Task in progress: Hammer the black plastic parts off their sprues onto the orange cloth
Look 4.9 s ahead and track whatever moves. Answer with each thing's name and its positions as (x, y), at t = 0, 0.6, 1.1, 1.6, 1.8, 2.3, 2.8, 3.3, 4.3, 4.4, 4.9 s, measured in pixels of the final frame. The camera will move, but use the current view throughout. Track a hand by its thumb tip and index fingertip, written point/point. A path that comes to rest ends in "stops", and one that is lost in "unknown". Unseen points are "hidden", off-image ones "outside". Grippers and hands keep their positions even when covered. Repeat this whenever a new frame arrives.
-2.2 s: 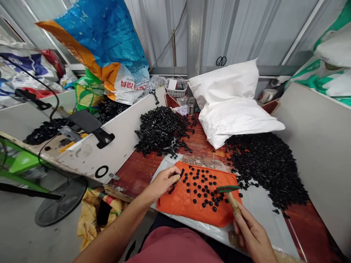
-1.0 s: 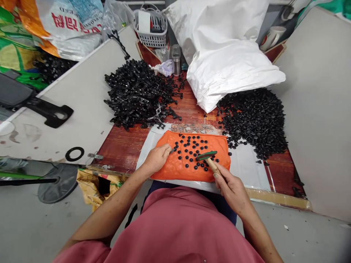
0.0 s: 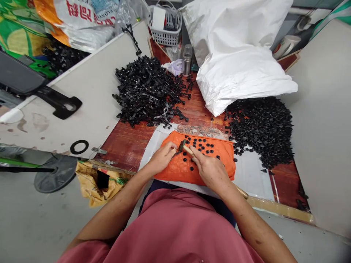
green-headed hammer with wooden handle: (190, 152) (207, 157) (197, 167) (218, 169) (218, 176) (208, 166) (198, 154) (202, 159) (198, 167) (205, 169) (221, 173)
small bunch of black plastic sprues: (178, 152) (189, 160) (187, 166) (181, 156) (182, 157) (182, 156) (183, 156) (186, 161) (187, 168) (173, 160) (179, 164)
left hand: (176, 150)/(177, 150) (189, 163)/(189, 158) (189, 164)/(188, 166) (180, 150)/(176, 154) (181, 151)/(178, 155) (180, 152)/(178, 156) (180, 152)/(179, 156) (186, 162)/(188, 150) (187, 160)/(190, 159) (178, 155)/(180, 154) (181, 162)/(174, 169)
right hand: (196, 159)/(190, 146) (195, 165)/(196, 167) (193, 173)/(195, 179) (217, 179)/(213, 168) (219, 185)/(214, 174) (213, 175)/(206, 160) (203, 164)/(197, 148) (201, 168)/(198, 165) (192, 178)/(193, 175) (199, 177)/(198, 173) (215, 181)/(212, 175)

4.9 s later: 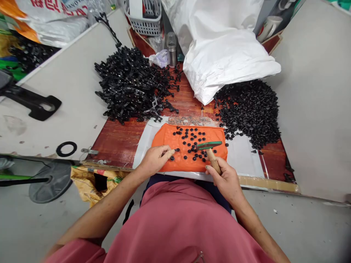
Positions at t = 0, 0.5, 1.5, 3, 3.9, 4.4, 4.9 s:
green-headed hammer with wooden handle: (212, 158) (208, 160) (198, 157) (202, 146) (193, 151) (197, 148) (215, 152)
small bunch of black plastic sprues: (172, 155) (172, 153) (172, 155) (161, 141) (110, 131) stops
left hand: (173, 152)/(167, 160) (171, 148)/(166, 157) (171, 149)/(168, 158) (155, 132)/(156, 138) (174, 135)/(175, 133) (178, 134)/(176, 133) (179, 143)/(175, 144)
right hand: (207, 166)/(205, 160) (205, 167)/(202, 161) (201, 164)/(197, 153) (202, 154)/(198, 145) (194, 152)/(192, 151) (199, 149)/(195, 147) unknown

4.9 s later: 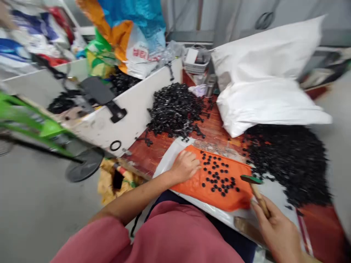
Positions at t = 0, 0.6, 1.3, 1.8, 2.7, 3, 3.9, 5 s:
green-headed hammer with wooden handle: (235, 189) (260, 204) (260, 200) (259, 198) (260, 198) (260, 198) (262, 199) (248, 190)
small bunch of black plastic sprues: hidden hidden hidden hidden hidden (250, 130) (262, 125) (210, 177)
left hand: (199, 167)/(195, 167) (229, 136)/(225, 137) unknown

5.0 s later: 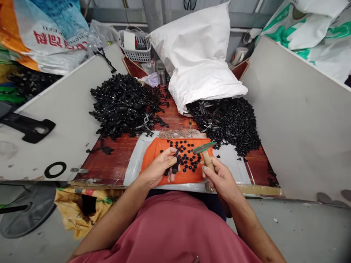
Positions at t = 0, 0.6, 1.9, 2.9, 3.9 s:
green-headed hammer with wooden handle: (207, 159) (189, 164) (220, 168) (197, 158) (171, 154)
small bunch of black plastic sprues: (175, 161) (180, 170) (151, 147) (158, 152) (157, 155)
left hand: (179, 158)/(177, 156) (181, 171)/(187, 170) (150, 150)/(154, 149) (156, 153)/(156, 157) (156, 153)/(158, 156)
right hand: (202, 166)/(201, 166) (183, 170)/(184, 172) (220, 165)/(214, 153) (202, 170)/(199, 158) (183, 162)/(174, 149)

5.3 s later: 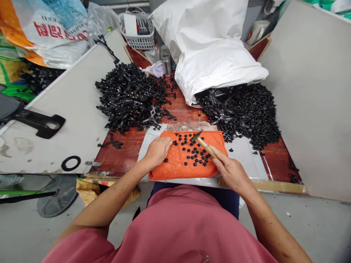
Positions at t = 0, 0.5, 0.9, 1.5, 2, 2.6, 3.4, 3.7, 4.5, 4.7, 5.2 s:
green-headed hammer with wooden handle: (207, 148) (196, 145) (189, 147) (189, 149) (191, 142) (187, 147) (207, 149) (209, 152) (189, 145) (197, 148) (206, 152)
small bunch of black plastic sprues: (171, 147) (172, 147) (172, 146) (173, 146) (171, 152) (168, 152) (167, 145) (177, 146) (184, 165) (190, 168) (180, 156)
left hand: (171, 142)/(170, 147) (172, 144)/(171, 146) (172, 143)/(170, 146) (172, 145)/(169, 147) (171, 146)/(168, 150) (164, 145)/(169, 144) (167, 148)/(167, 147) (176, 147)/(181, 143) (192, 165)/(188, 159) (186, 166)/(187, 165) (177, 146)/(177, 149)
right hand: (215, 159)/(210, 145) (206, 156)/(199, 142) (201, 155)/(193, 141) (201, 158)/(193, 144) (202, 156)/(194, 141) (197, 156)/(190, 143) (215, 160)/(210, 146) (217, 165)/(213, 151) (190, 159)/(189, 159) (191, 161)/(193, 162) (203, 164)/(201, 161)

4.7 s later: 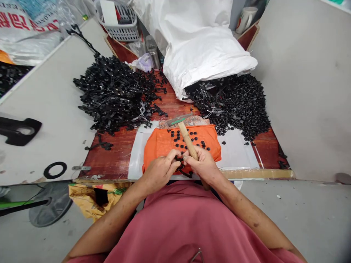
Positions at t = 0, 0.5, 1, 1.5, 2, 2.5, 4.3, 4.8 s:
green-headed hammer with wooden handle: (189, 143) (199, 146) (203, 147) (199, 148) (196, 146) (190, 149) (229, 153) (229, 153)
small bunch of black plastic sprues: (183, 164) (173, 153) (175, 151) (174, 152) (174, 153) (175, 153) hidden hidden
small bunch of black plastic sprues: hidden hidden hidden hidden hidden hidden (201, 107) (205, 90)
left hand: (179, 163)/(180, 161) (169, 143)/(170, 146) (172, 143)/(172, 145) (172, 142)/(172, 145) (171, 144)/(170, 144) (171, 144)/(170, 144) (203, 105)/(201, 111) (207, 91)/(200, 96)
right hand: (183, 157)/(185, 158) (196, 159)/(194, 156) (203, 158)/(201, 160) (204, 158)/(201, 160) (205, 159)/(199, 144) (203, 160)/(194, 145) (234, 163)/(228, 151) (232, 163)/(226, 152)

